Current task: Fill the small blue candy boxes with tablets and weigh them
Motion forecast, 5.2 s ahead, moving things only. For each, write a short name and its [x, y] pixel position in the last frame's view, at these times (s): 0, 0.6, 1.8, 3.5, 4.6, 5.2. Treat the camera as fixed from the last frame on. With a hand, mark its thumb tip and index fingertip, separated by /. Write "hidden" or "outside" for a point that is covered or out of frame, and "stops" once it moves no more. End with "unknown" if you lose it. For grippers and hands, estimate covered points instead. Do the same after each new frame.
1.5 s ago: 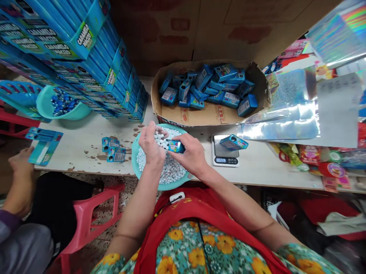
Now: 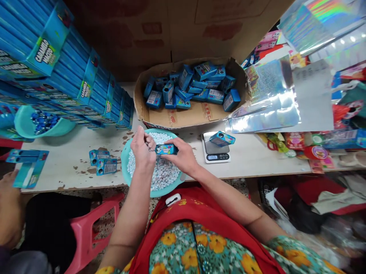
small blue candy box: [222, 139] [222, 139] [226, 135] [104, 172] [85, 168] [85, 168]
small blue candy box: [165, 149] [255, 155] [249, 151] [249, 151] [249, 151] [222, 138]
left hand: [137, 124]/[143, 136] [165, 142]/[166, 143] [230, 127]/[233, 129] [105, 166]/[86, 169] [131, 156]/[125, 143] [161, 131]/[156, 125]
right hand: [162, 156]/[165, 144] [257, 155]/[265, 153] [276, 158]/[279, 156] [220, 131]/[220, 127] [202, 145]/[205, 136] [223, 139]/[226, 132]

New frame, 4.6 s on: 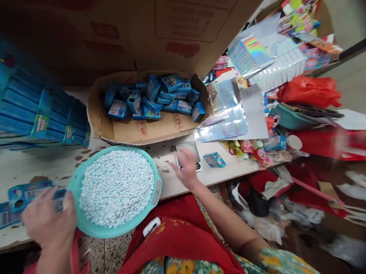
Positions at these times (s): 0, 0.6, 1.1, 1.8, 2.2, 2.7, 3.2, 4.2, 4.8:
small blue candy box: [214, 160] [193, 151] [191, 152] [191, 152] [191, 152] [110, 160] [64, 175] outside outside
small blue candy box: [134, 102] [134, 102] [163, 121] [214, 156] [222, 168] [212, 169] [189, 168] [168, 170] [132, 184]
left hand: [80, 193]/[67, 179] [122, 156]/[117, 148] unknown
right hand: [173, 164]/[176, 154] [193, 154]/[195, 147] [223, 162]/[227, 152] [215, 159]/[218, 153] [222, 170]/[229, 166] [207, 172]/[216, 171] [177, 177]/[188, 168] [154, 186]/[162, 173] [109, 214]/[113, 198]

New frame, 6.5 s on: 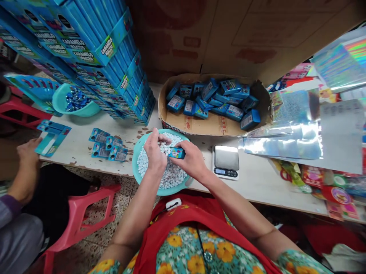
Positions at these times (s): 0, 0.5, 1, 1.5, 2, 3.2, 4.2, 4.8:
small blue candy box: [176, 153] [175, 153] [186, 154] [191, 153] [173, 155] [172, 152] [179, 147] [234, 154]
left hand: [156, 128]/[162, 139] [159, 129]/[165, 136] [168, 136]/[168, 136] [168, 142]/[166, 146] unknown
right hand: [172, 156]/[174, 149] [172, 155]/[174, 147] [184, 157]/[188, 148] [187, 156]/[192, 149] [169, 158]/[171, 150] [166, 155]/[169, 146] [179, 149]/[184, 139] [243, 151]/[247, 144]

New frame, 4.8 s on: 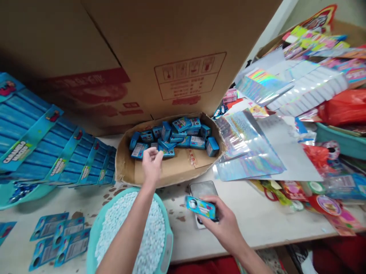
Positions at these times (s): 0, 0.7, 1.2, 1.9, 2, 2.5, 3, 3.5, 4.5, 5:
small blue candy box: [201, 208] [210, 194] stops
small blue candy box: [166, 131] [144, 150] [164, 253] [157, 254] [159, 245] [132, 242] [132, 237] [133, 227] [132, 227] [146, 223]
left hand: [161, 153]/[156, 149] [136, 152]/[137, 150] [127, 234]/[131, 228] [130, 222]/[130, 219] [124, 225]/[125, 223] [74, 249]/[81, 249] [74, 242]/[83, 247] [76, 233]/[86, 236] [61, 242]/[89, 229] [87, 230]/[100, 222]
right hand: [199, 214]/[201, 202] [212, 204]/[221, 190] outside/[148, 258] outside/[148, 255] outside/[147, 249] [108, 272]/[107, 255] [108, 265]/[106, 252] [111, 255]/[111, 242] [110, 254]/[112, 239] [117, 261]/[125, 236]

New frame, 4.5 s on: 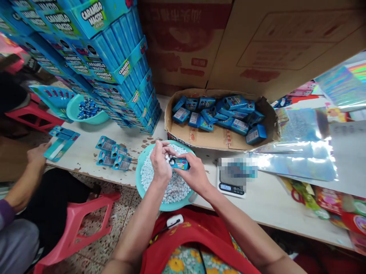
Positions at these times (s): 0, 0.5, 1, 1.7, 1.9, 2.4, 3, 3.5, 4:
small blue candy box: [179, 163] [195, 164] [196, 167] [176, 167] [175, 168] [178, 167] [176, 167] [185, 164] [220, 189]
left hand: [157, 141]/[168, 144] [163, 145]/[168, 146] [177, 161]/[175, 162] [160, 147]/[163, 154] [161, 146]/[163, 153] [160, 143]/[163, 151] [162, 144]/[165, 152] [155, 140]/[157, 146] [179, 156]/[176, 156]
right hand: [176, 168]/[178, 159] [189, 170]/[193, 159] [192, 172]/[196, 163] [172, 171]/[173, 163] [172, 172]/[173, 163] [174, 170]/[175, 161] [174, 170]/[175, 162] [180, 171]/[184, 159] [216, 197]/[218, 184]

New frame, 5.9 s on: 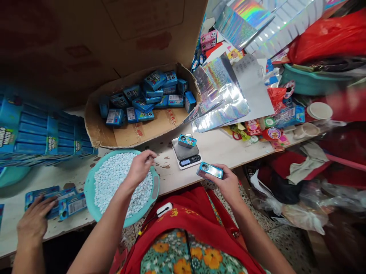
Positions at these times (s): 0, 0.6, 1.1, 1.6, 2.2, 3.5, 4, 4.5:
small blue candy box: [187, 142] [189, 142] [63, 187] [70, 183] stops
small blue candy box: [210, 171] [217, 168] [176, 165] [151, 176] [116, 188] [104, 194] [163, 155] [182, 142]
left hand: [156, 159]/[156, 158] [187, 145]/[191, 137] [59, 192]/[40, 194] [79, 182]/[75, 178] [91, 181]/[96, 186] [55, 182]/[74, 189] [100, 164]/[102, 164] unknown
right hand: [207, 174]/[211, 167] [213, 172]/[217, 164] [175, 169]/[182, 157] [146, 180]/[155, 165] [112, 196]/[117, 182] [102, 199]/[98, 191] [160, 160]/[164, 152] [185, 148]/[196, 135]

